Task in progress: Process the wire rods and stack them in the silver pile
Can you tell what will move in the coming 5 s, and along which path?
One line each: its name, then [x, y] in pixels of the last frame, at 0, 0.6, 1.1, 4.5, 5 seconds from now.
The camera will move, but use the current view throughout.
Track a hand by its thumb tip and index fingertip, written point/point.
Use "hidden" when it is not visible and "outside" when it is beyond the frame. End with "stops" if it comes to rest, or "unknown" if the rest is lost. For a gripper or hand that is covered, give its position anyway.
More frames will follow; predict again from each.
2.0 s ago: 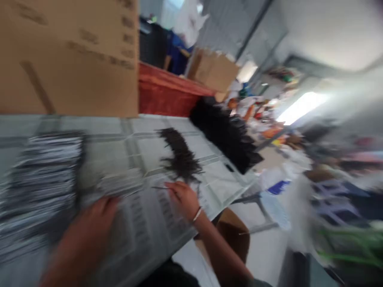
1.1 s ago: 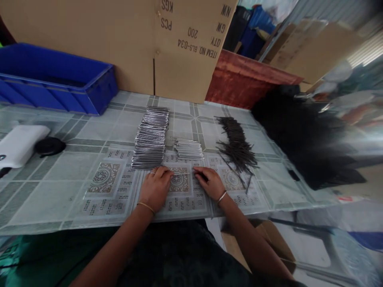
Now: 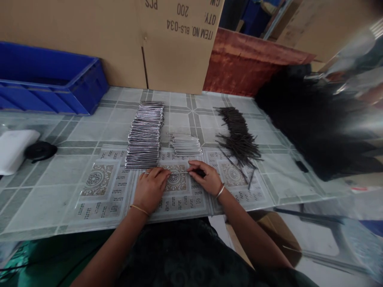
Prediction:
thin black sleeve: [197, 171] [179, 173] hidden hidden hidden
left hand: [168, 176]/[170, 173] [170, 176]/[169, 164] [131, 160]/[115, 150] unknown
right hand: [191, 173]/[188, 163] [178, 176]/[171, 167] [138, 160]/[137, 157] [191, 173]/[189, 166] [191, 176]/[189, 169]

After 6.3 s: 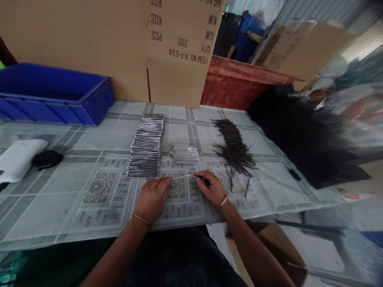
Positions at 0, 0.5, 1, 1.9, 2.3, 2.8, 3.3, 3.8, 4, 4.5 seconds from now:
thin silver wire rod: [180, 177] [176, 178] [177, 191] [177, 186] [177, 187] [167, 181] hidden hidden hidden hidden
thin black sleeve: [203, 179] [190, 186] [194, 188] [197, 184] [197, 186] [173, 184] hidden hidden hidden hidden
left hand: [167, 186]/[172, 180] [181, 187]/[181, 184] [167, 193]/[169, 191] [166, 191]/[167, 189] [166, 192]/[168, 189] [165, 187]/[167, 176] [132, 161]/[125, 152] [135, 161]/[128, 152] [132, 159]/[124, 151] [178, 176]/[184, 167]
right hand: [198, 180]/[194, 176] [185, 188]/[183, 188] [191, 190]/[189, 184] [194, 186]/[189, 184] [193, 187]/[189, 185] [169, 186]/[167, 184] [133, 161]/[130, 155] [137, 166]/[139, 147] [135, 167]/[138, 148] [221, 175]/[219, 167]

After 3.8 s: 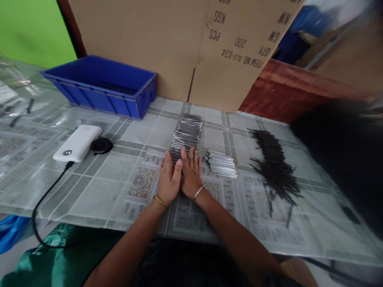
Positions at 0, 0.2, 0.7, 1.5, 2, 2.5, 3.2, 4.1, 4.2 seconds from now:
thin black sleeve: hidden hidden hidden [256, 179] [237, 188] [231, 189] [217, 184] hidden hidden
left hand: [179, 163]/[169, 150] [176, 160]/[165, 149] [216, 186]/[222, 177] [219, 178]/[218, 176] unknown
right hand: [175, 166]/[180, 148] [174, 167]/[179, 149] [259, 193]/[256, 184] [258, 184]/[250, 177] [233, 188]/[228, 181] [224, 190]/[220, 185] [214, 189]/[208, 184] [178, 158]/[173, 156] [180, 163]/[174, 153]

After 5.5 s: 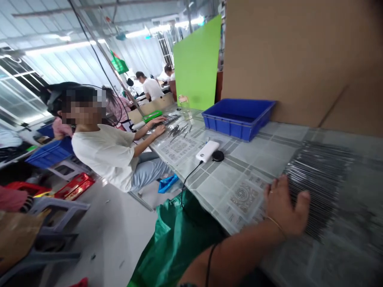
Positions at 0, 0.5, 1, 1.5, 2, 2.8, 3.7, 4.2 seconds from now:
left hand: [314, 196]/[290, 176] [326, 212]/[303, 179] outside outside outside outside [379, 285]/outside outside

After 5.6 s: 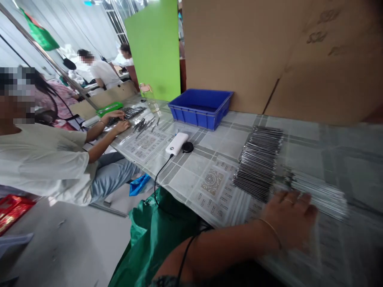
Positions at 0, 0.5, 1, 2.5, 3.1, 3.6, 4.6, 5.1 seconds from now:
thin silver wire rod: hidden hidden [315, 207] [303, 227] [298, 215] [300, 216] [304, 222] [293, 214]
thin black sleeve: hidden hidden outside [338, 248] [356, 242] [361, 243] [328, 229] [314, 223]
left hand: [312, 226]/[310, 205] [315, 212]/[306, 209] [303, 207]/[309, 204] [291, 225]/[288, 222] [280, 213]/[278, 209] [279, 213]/[278, 210] [276, 215]/[275, 212] [290, 217]/[293, 209]

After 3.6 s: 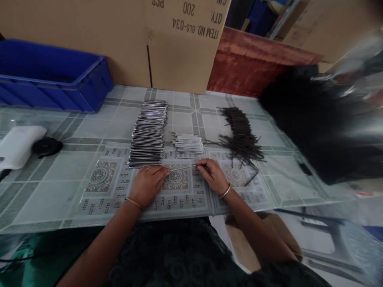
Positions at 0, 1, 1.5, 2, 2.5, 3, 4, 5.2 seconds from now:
thin silver wire rod: [180, 168] [181, 171] [173, 170] [156, 168] hidden hidden hidden hidden
thin black sleeve: [204, 167] [191, 168] [184, 168] [165, 170] hidden hidden hidden hidden
thin black sleeve: hidden hidden hidden hidden hidden hidden [231, 127] [193, 167]
left hand: [167, 174]/[169, 171] [166, 177]/[167, 174] [170, 174]/[174, 166] [163, 177]/[144, 155] [130, 145]/[126, 138] [178, 167]/[184, 159] [174, 170]/[175, 168] [177, 170]/[179, 164]

